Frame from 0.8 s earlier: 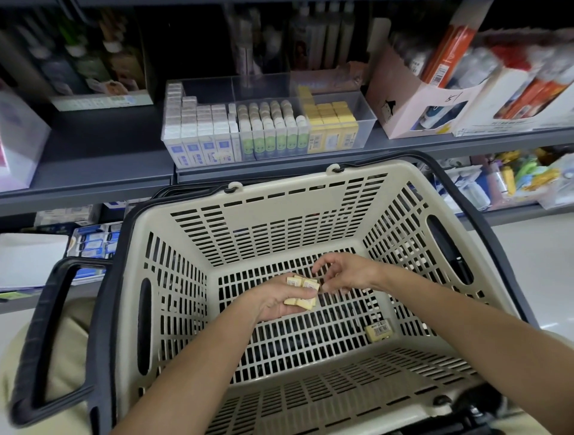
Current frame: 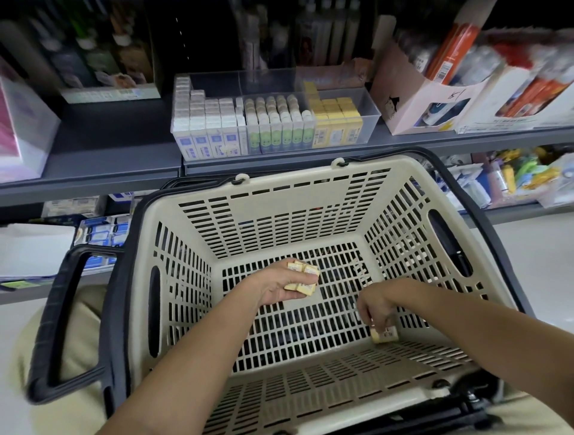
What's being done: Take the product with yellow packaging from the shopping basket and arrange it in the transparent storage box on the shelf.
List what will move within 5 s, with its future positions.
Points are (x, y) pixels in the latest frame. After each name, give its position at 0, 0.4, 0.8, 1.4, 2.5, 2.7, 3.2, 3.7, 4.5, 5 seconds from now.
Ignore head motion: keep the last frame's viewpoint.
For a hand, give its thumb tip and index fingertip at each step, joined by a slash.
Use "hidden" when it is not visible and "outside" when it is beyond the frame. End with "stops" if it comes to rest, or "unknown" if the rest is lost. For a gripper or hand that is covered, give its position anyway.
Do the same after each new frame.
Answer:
small yellow eraser pack: (384, 334) (348, 250) (336, 114) (307, 81) stops
small yellow eraser pack: (310, 270) (317, 195) (295, 124) (303, 142) (303, 142) (301, 136) (326, 97) hidden hidden hidden
small yellow eraser pack: (295, 266) (296, 192) (272, 126) (281, 146) (274, 135) (270, 134) (294, 138) (294, 139) (326, 86) hidden
small yellow eraser pack: hidden hidden hidden hidden hidden hidden (271, 138) (272, 139) (280, 133) (288, 140)
left hand: (318, 281)/(314, 267) (326, 204)/(322, 185) (303, 134)/(288, 105) (312, 150)/(295, 125) (301, 129)/(292, 117) (292, 123)/(290, 119) (291, 129)/(289, 121) (292, 129)/(290, 122) (292, 134)/(290, 118) (303, 143)/(294, 128)
right hand: (378, 328)/(370, 325) (350, 244)/(335, 236) (344, 111)/(338, 102) (314, 73)/(308, 72) (295, 128)/(301, 126) (297, 122)/(299, 121) (331, 82)/(325, 88) (311, 80)/(305, 83) (336, 75)/(328, 75) (321, 77)/(319, 81)

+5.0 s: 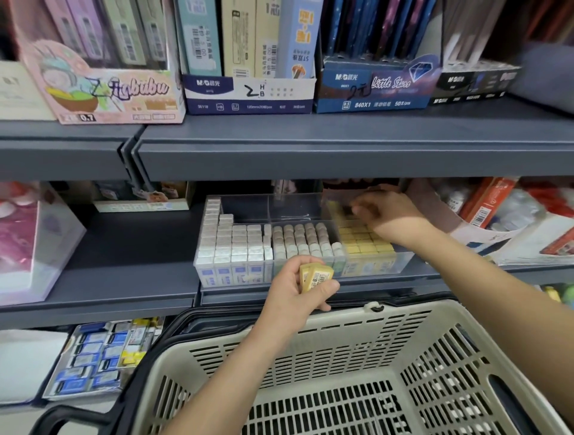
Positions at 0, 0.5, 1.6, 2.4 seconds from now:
small yellow eraser pack: (306, 275) (306, 275) (324, 277) (359, 195)
left hand: (336, 283)/(326, 265) (329, 274)/(322, 261) (326, 282)/(329, 265) (285, 259)/(278, 238)
right hand: (353, 208)/(349, 208) (328, 268)/(321, 261) (344, 206)/(340, 212) (369, 186)/(367, 184)

